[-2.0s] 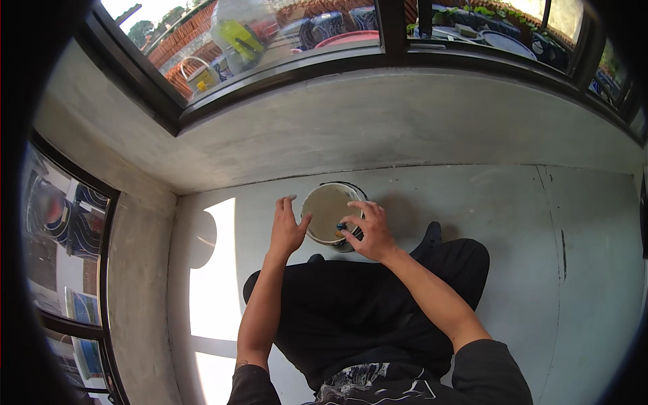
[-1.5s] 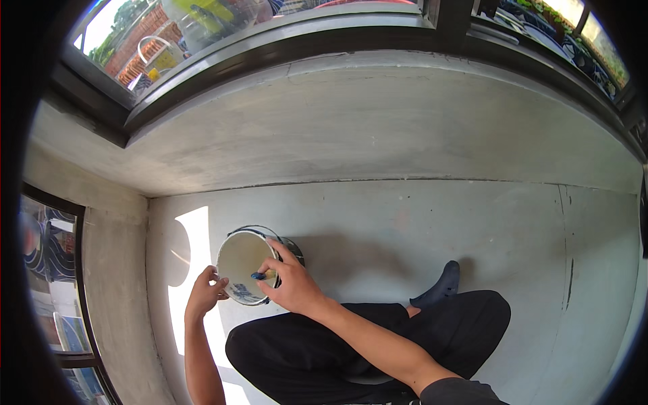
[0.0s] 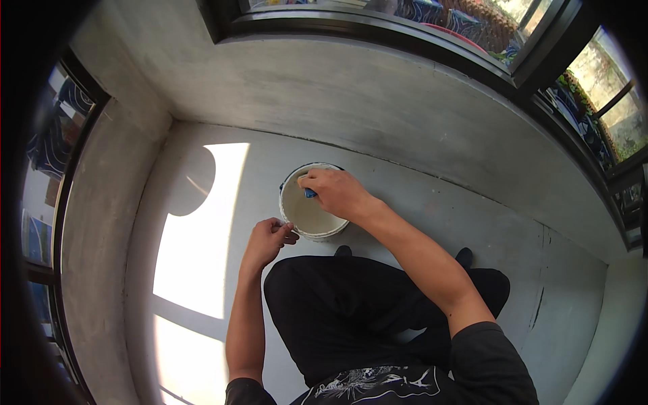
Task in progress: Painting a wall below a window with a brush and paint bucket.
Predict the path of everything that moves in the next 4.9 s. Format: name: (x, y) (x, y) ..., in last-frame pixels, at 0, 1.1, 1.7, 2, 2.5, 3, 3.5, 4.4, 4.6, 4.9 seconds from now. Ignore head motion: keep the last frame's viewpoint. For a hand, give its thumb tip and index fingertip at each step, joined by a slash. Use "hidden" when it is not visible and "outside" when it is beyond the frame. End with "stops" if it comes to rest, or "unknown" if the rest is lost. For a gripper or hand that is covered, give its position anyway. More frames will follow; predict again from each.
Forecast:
paintbrush with yellow and blue handle: (307, 187) (336, 204) (337, 223) (340, 216) (343, 185) (345, 84) (412, 90) (342, 94) (363, 94) (405, 115)
left hand: (290, 222)/(290, 232) (293, 218)/(295, 227) (292, 215)/(293, 224) (292, 214)/(292, 223) (287, 208)/(276, 214) (363, 212)/(354, 216) (360, 212)/(350, 217) stops
right hand: (315, 194)/(306, 187) (340, 212)/(341, 204) (365, 245)/(352, 226) (365, 240)/(357, 224) (361, 209)/(361, 188) (358, 113)/(357, 92) (418, 119)/(419, 101) (358, 119)/(361, 106) (370, 116)/(371, 109) (412, 138)/(410, 132)

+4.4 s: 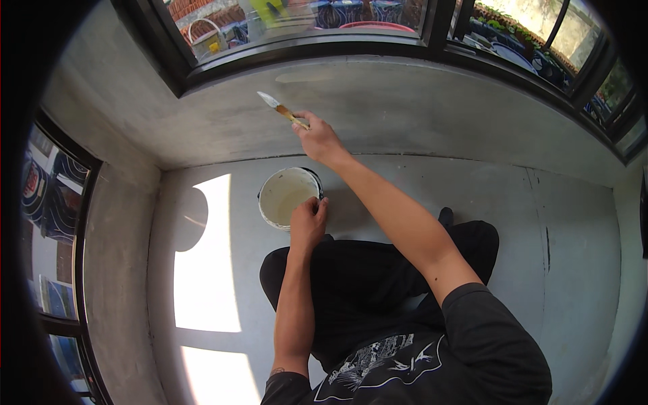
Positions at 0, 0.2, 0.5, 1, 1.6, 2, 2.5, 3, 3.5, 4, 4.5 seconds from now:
paintbrush with yellow and blue handle: (282, 109) (302, 104) (344, 109) (411, 128) (325, 113) (351, 119) (353, 113) (380, 123) (317, 116) (409, 127) (339, 117)
left hand: (327, 199)/(320, 212) (325, 197)/(319, 207) (325, 199)/(319, 208) (324, 201)/(318, 210) (330, 206)/(328, 214) (328, 206)/(326, 214) (328, 208)/(331, 213) (331, 208)/(332, 214) (342, 217)/(335, 221) (338, 210)/(337, 218) (340, 208)/(338, 216)
right hand: (299, 124)/(301, 114) (312, 119)/(314, 114) (355, 125)/(354, 122) (417, 143)/(416, 140) (322, 128)/(326, 126) (356, 134)/(357, 132) (350, 126)/(354, 124) (384, 137)/(385, 135) (321, 129)/(323, 126) (407, 141)/(407, 139) (332, 128)/(338, 126)

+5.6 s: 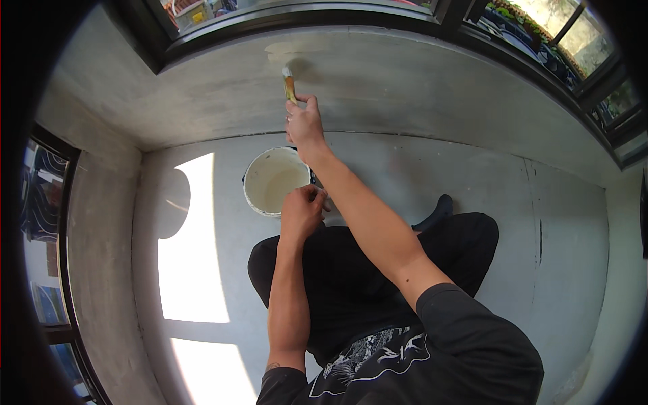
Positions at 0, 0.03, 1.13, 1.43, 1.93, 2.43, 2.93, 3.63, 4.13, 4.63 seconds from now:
paintbrush with yellow and blue handle: (290, 86) (281, 88) (289, 85) (413, 98) (373, 95) (489, 119) (440, 93) (406, 100) (473, 111) (433, 87)
left hand: (325, 191)/(325, 202) (324, 191)/(324, 201) (318, 190)/(320, 200) (320, 191)/(321, 200) (322, 193)/(315, 202) (317, 189)/(304, 209) (313, 188)/(301, 210) (310, 183)/(309, 189) (318, 184)/(312, 192) (320, 187)/(313, 197)
right hand: (295, 101)/(300, 98) (285, 102)/(291, 99) (295, 104)/(298, 101) (412, 111)/(413, 109) (379, 115)/(379, 112) (481, 131)/(482, 130) (444, 116)/(441, 110) (416, 123)/(412, 117) (472, 126)/(473, 125) (435, 109)/(430, 104)

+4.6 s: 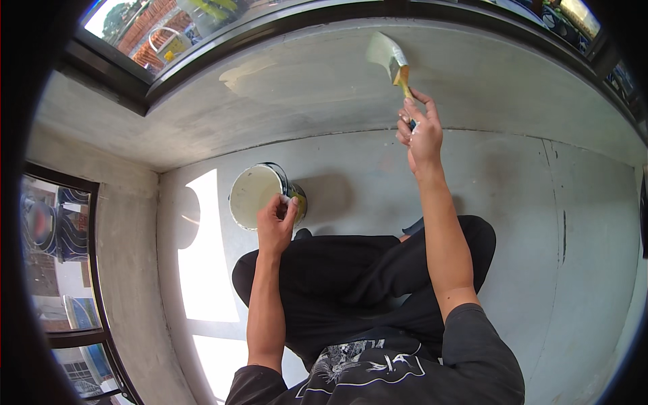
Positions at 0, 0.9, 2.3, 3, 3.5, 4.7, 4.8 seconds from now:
paintbrush with yellow and blue handle: (400, 73) (420, 88) (350, 97) (458, 99) (484, 110) stops
left hand: (295, 198)/(290, 209) (296, 197)/(291, 208) (258, 190)/(264, 201) (297, 181)/(296, 186) (364, 114)/(358, 101) (347, 96)/(338, 98) (350, 92)/(341, 96)
right hand: (404, 100)/(402, 93) (422, 110)/(422, 107) (344, 114)/(352, 112) (451, 121)/(454, 117) (481, 133)/(480, 129) stops

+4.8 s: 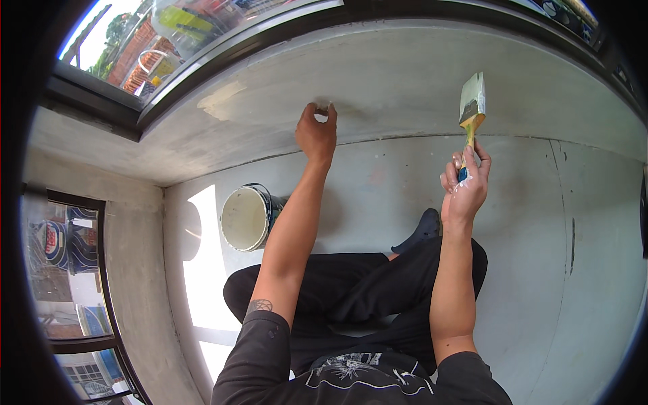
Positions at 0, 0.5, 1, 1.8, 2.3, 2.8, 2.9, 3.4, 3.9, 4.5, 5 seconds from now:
left hand: (331, 106)/(323, 111) (334, 105)/(327, 111) (323, 118)/(315, 124) (343, 116)/(335, 115) (346, 125)/(341, 125) (336, 108)/(328, 118) (336, 108)/(328, 118) (327, 116)/(321, 126) (333, 110)/(325, 121) (303, 123)/(300, 132) (331, 112)/(323, 129)

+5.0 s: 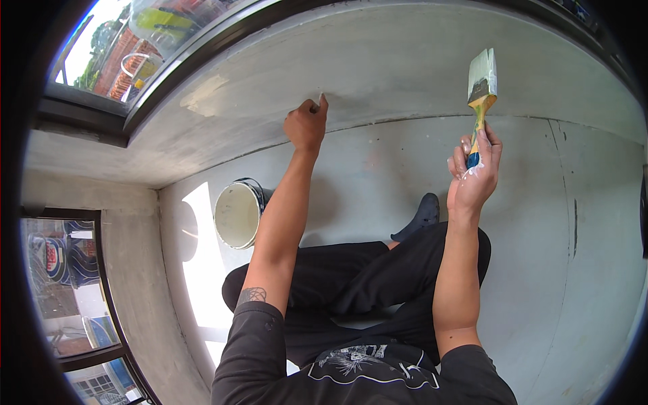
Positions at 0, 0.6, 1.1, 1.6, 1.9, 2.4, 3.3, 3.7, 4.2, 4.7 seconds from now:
paintbrush with yellow and blue handle: (482, 100) (475, 100) (479, 102) (476, 101) (473, 99) (471, 99) (466, 98) (380, 89) (200, 142) (293, 109)
left hand: (323, 97)/(315, 115) (325, 95)/(316, 112) (280, 106)/(279, 117) (238, 108)/(235, 118) (244, 103)/(239, 113) (243, 106)/(236, 118) (228, 125)/(226, 131) (196, 177)/(196, 178) (201, 279)/(195, 279) (208, 295)/(203, 293)
right hand: (484, 132)/(481, 124) (483, 133)/(476, 124) (484, 133)/(479, 126) (480, 131)/(477, 125) (478, 130)/(474, 123) (477, 131)/(472, 123) (472, 130)/(469, 121) (383, 115)/(386, 111) (207, 153)/(215, 148) (289, 134)/(296, 131)

